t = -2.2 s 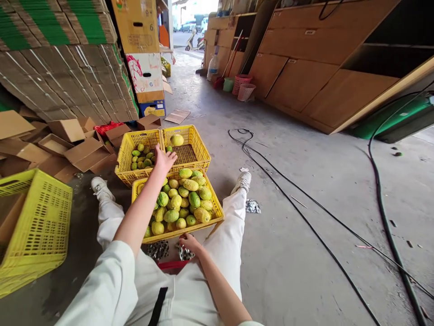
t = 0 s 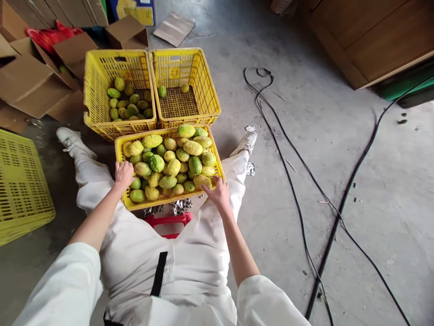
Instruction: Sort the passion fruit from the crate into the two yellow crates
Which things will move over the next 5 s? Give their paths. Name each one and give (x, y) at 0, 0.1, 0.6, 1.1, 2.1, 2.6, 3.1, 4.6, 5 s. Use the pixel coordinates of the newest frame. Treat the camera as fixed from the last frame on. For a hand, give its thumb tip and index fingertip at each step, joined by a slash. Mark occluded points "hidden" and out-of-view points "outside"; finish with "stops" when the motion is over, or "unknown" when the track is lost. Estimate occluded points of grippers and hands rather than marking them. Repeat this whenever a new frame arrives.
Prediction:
large oblong yellow passion fruit: (202, 182) (202, 182) (201, 181) (190, 194) (181, 205) (180, 208) (175, 212) (172, 212) (172, 217)
pear-shaped yellow-green passion fruit: hidden hidden (129, 172) (136, 186) (145, 205) (145, 202) (143, 201) (149, 201) (149, 202)
left hand: (136, 175)/(133, 168) (134, 176)/(132, 168) (134, 177)/(134, 172) (140, 187)/(132, 184) (141, 209)/(145, 194) (140, 208)/(145, 195) (141, 204)/(142, 194) (144, 203)/(145, 194) (145, 206)/(145, 197)
right hand: (202, 183)/(212, 178) (200, 185)/(210, 178) (197, 185)/(205, 181) (194, 195)/(190, 190) (187, 213)/(183, 197) (182, 219)/(181, 196) (171, 221)/(184, 204) (175, 222)/(184, 205) (174, 229)/(175, 205)

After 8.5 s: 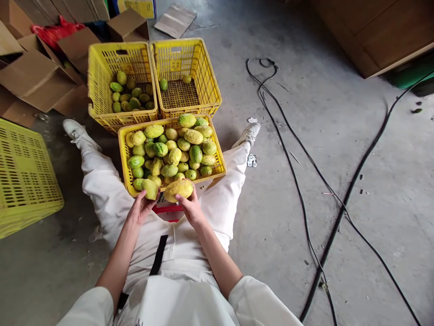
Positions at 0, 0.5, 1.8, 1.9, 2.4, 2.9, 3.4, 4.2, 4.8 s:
large oblong yellow passion fruit: (179, 190) (172, 190) (173, 189) (173, 190) (172, 191) (169, 194) (172, 190) (177, 188) (172, 190)
right hand: (175, 195)/(185, 181) (172, 196)/(183, 188) (177, 195)/(183, 180) (175, 196)/(179, 180) (173, 197)/(179, 186) (169, 204)/(177, 186) (173, 199)/(179, 184) (179, 193)/(184, 179) (174, 198)/(181, 187)

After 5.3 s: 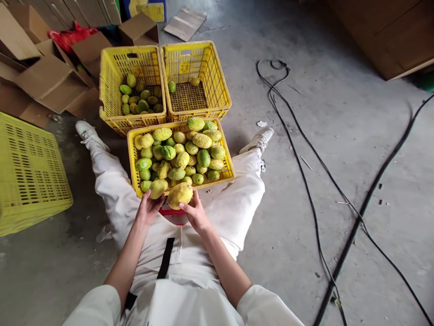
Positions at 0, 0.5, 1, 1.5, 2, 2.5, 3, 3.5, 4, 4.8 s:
large oblong yellow passion fruit: (180, 195) (183, 192) (182, 193) (187, 189) (190, 192) (191, 191) (191, 192) (187, 194) stops
right hand: (179, 203)/(186, 188) (184, 198)/(193, 186) (183, 200)/(189, 187) (188, 196)/(195, 187) (191, 198)/(197, 188) (193, 199)/(200, 188) (190, 199)/(197, 185) (189, 200)/(197, 189) (187, 201)/(194, 187) (185, 203)/(191, 185)

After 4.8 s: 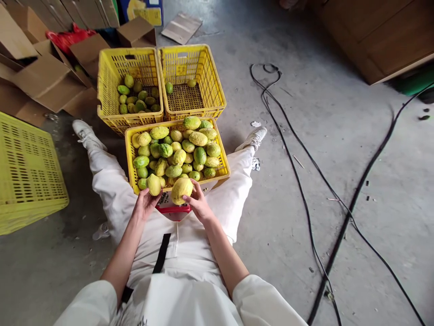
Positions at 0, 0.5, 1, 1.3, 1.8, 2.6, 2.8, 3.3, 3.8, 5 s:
large oblong yellow passion fruit: (182, 190) (184, 189) (183, 188) (184, 186) (165, 175) hidden hidden hidden hidden hidden
pear-shaped yellow-green passion fruit: (154, 185) (156, 188) (155, 188) (157, 187) (156, 188) (163, 156) (180, 66) (188, 104) stops
left hand: (150, 188)/(153, 180) (151, 189)/(155, 181) (150, 188)/(150, 180) (151, 187)/(150, 180) (151, 188)/(152, 186) (160, 151)/(161, 151) (150, 69)/(158, 79) (165, 187)/(162, 184) (161, 186)/(161, 182) (160, 186)/(156, 180)
right hand: (183, 197)/(188, 181) (186, 194)/(195, 185) (186, 194)/(192, 187) (187, 193)/(190, 184) (160, 161)/(163, 164) (204, 190)/(202, 189) (204, 189)/(202, 188) (201, 189)/(199, 188) (199, 190)/(198, 189) (179, 182)/(182, 179)

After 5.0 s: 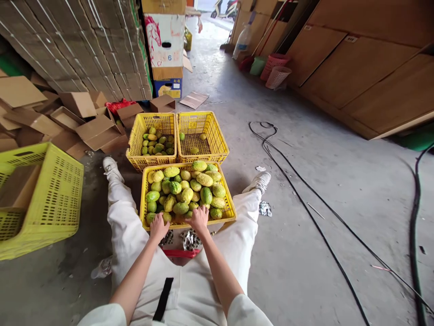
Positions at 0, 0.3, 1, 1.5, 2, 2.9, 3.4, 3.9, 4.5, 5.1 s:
speckled yellow passion fruit: (165, 217) (166, 216) (167, 217) (160, 211) (158, 210) (166, 214) (165, 214) (166, 213) (160, 213) (165, 214)
pale green passion fruit: hidden (201, 214) (206, 214) (202, 215) (205, 216) (204, 216) (203, 217) (205, 217) (204, 217) (210, 219)
left hand: (166, 220)/(163, 214) (168, 214)/(163, 208) (172, 204)/(167, 198) (155, 210)/(157, 209) (153, 211)/(156, 206) (159, 215)/(162, 209) (158, 211)/(162, 207) (161, 213)/(160, 207) (155, 209)/(158, 206) (161, 212)/(164, 208)
right hand: (186, 219)/(188, 215) (205, 214)/(205, 216) (209, 216)/(208, 214) (207, 219)/(205, 212) (208, 219)/(205, 212) (207, 220)/(204, 212) (206, 219)/(204, 213) (208, 217)/(205, 212) (207, 217)/(205, 212) (213, 217)/(210, 209)

